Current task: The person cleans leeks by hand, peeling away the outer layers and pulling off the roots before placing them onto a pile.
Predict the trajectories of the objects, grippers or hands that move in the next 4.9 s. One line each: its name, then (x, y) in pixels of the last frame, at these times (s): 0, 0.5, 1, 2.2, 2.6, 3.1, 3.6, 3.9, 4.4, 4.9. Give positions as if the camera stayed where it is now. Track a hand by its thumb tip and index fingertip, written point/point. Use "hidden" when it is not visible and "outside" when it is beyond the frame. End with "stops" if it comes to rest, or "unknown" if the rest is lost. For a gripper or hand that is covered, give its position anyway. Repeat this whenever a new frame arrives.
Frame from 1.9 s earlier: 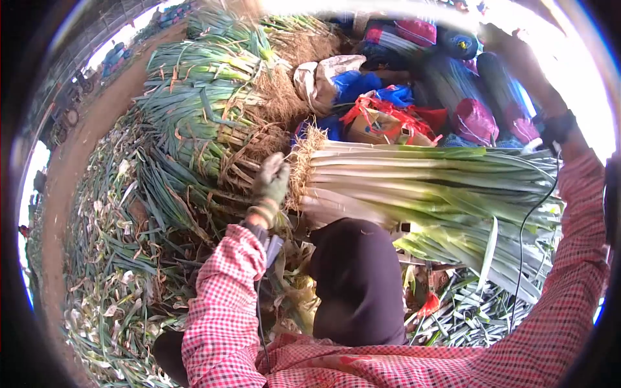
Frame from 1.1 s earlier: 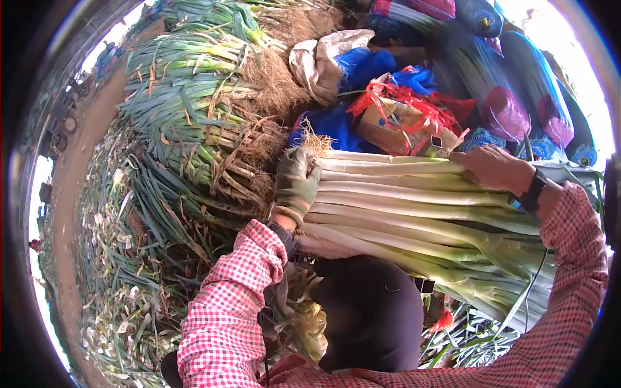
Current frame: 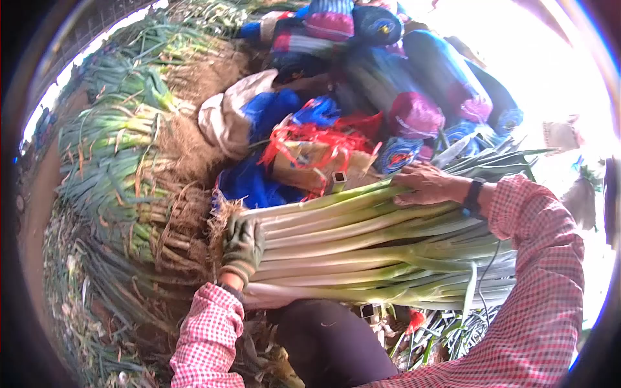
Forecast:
thick leek with green leaves: hidden hidden hidden outside (134, 344) hidden hidden hidden hidden hidden
left hand: (259, 227)/(254, 223) (257, 228)/(252, 223) (260, 227)/(257, 219) outside outside outside unknown
right hand: (399, 195)/(397, 180) (462, 167)/(460, 166) (457, 171)/(456, 169) (180, 360)/(177, 346) (189, 350)/(187, 333) outside outside outside outside outside

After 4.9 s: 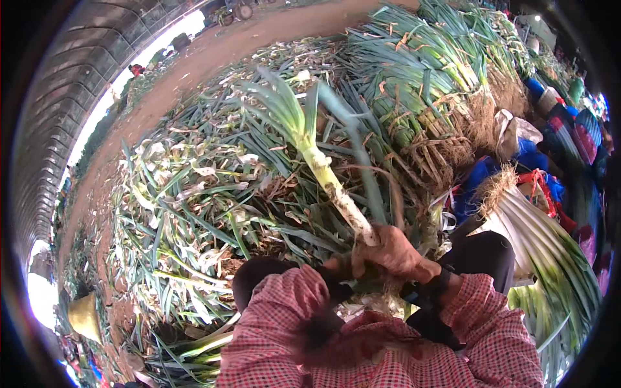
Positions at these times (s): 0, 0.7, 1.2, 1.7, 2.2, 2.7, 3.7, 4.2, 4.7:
thick leek with green leaves: (312, 155) (305, 164) (289, 163) (300, 131) (328, 142) (320, 151) (311, 155) (311, 154) (306, 158)
left hand: (382, 230)/(382, 222) (287, 161)/(307, 158) (347, 186)/(358, 186) (329, 160)/(306, 140) (407, 251)/(408, 249) (321, 163)/(323, 162) (317, 175)/(321, 170) (312, 168)/(318, 162) (334, 182)/(342, 177)
right hand: (362, 251)/(361, 244) (360, 276)/(363, 266) (376, 288)/(367, 277) (377, 249)/(387, 246) (381, 235)/(390, 235) (373, 256)/(380, 252) (368, 261)/(371, 246) (363, 265)/(364, 249) (375, 265)/(372, 254)

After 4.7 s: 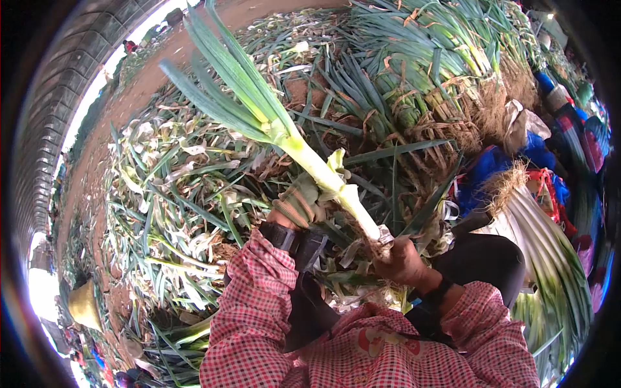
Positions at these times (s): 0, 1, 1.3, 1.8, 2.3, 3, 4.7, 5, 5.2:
thick leek with green leaves: (299, 150) (316, 135) (328, 130) (315, 145) (312, 135) (336, 133) (266, 199) (236, 188) (223, 179)
left hand: (332, 173)/(342, 165) (331, 165)/(327, 162) (385, 209)/(385, 204) (307, 144)/(325, 143) (319, 151)/(321, 144) (314, 142)/(330, 178) (243, 150)/(247, 149) (204, 171)/(195, 165) (188, 169)/(192, 164)
right hand: (374, 265)/(372, 253) (376, 251)/(389, 244) (385, 242)/(390, 235) (390, 236)/(399, 224) (384, 239)/(388, 231) (389, 229)/(389, 220) (366, 299)/(363, 286) (455, 350)/(452, 338) (434, 326)/(438, 295)

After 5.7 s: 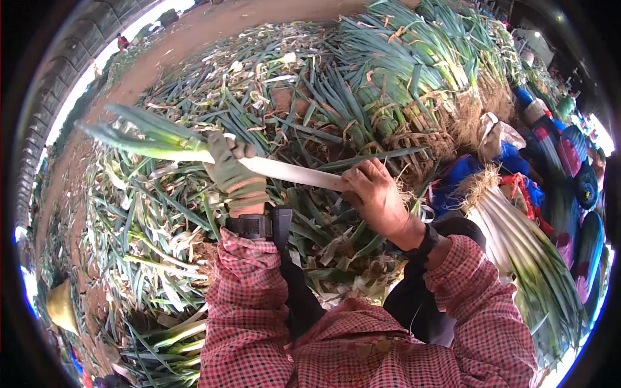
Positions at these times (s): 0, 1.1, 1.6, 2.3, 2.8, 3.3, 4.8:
thick leek with green leaves: (247, 163) (244, 165) (257, 155) (254, 158) (253, 159) (252, 156) (116, 319)
left hand: (208, 136)/(217, 143) (195, 134)/(200, 135) (218, 123)/(221, 106) (216, 123)/(216, 110) (212, 127)/(213, 127) (204, 126)/(203, 113) (87, 318)/(93, 321)
right hand: (349, 196)/(348, 179) (418, 180)/(423, 170) (370, 207)/(370, 197) (358, 206)/(360, 184) (365, 185)/(369, 184) (358, 197)/(363, 191) (398, 216)/(393, 208)

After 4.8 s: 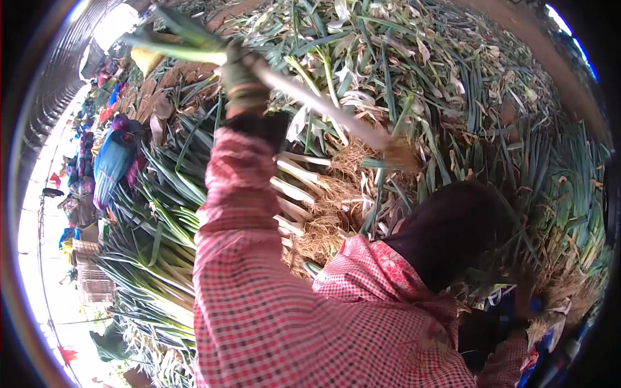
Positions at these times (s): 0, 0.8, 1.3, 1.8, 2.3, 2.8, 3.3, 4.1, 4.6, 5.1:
slender leek with green leaves: hidden (533, 204) (525, 211) (534, 201) (541, 217) (534, 177) (544, 193) (521, 166) (525, 176) (499, 133)
left hand: (236, 42)/(238, 50) (489, 84)/(491, 76) (538, 194)/(533, 193) (536, 193)/(533, 191) (532, 219)/(528, 225) (540, 153)/(539, 157) (530, 149)/(534, 159) (541, 159)/(541, 172) (528, 155)/(530, 164) (523, 139)/(521, 122)
right hand: (510, 278)/(512, 270) (484, 261)/(484, 258) (501, 252)/(502, 251) (511, 229)/(513, 225) (520, 278)/(543, 256) (487, 265)/(503, 258) (503, 278)/(517, 272) (535, 196)/(530, 205) (536, 207)/(534, 214) (513, 261)/(513, 266)

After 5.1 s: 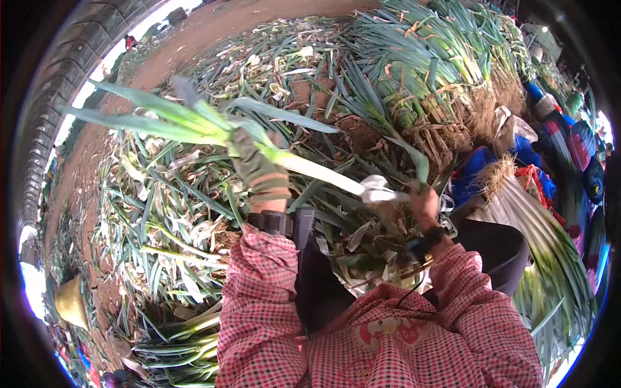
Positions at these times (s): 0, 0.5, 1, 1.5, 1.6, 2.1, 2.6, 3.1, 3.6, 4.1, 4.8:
slender leek with green leaves: (272, 155) (307, 148) (336, 160) (346, 168) (341, 168) (284, 157) (306, 146) (312, 149) (301, 153) (293, 153) (273, 179)
left hand: (280, 143)/(267, 130) (294, 128)/(301, 124) (317, 128)/(333, 123) (330, 134)/(356, 141) (318, 130)/(344, 138) (254, 131)/(263, 124) (296, 129)/(291, 118) (304, 130)/(304, 115) (274, 123)/(287, 123) (267, 126)/(269, 129) (211, 142)/(216, 143)
right hand: (410, 190)/(416, 191) (334, 181)/(328, 151) (352, 168)/(343, 180) (357, 227)/(352, 215) (368, 222)/(371, 222) (431, 210)/(435, 205) (355, 174)/(357, 160) (361, 189)/(366, 185) (362, 184)/(376, 155) (401, 156)/(403, 156) (411, 224)/(413, 221)

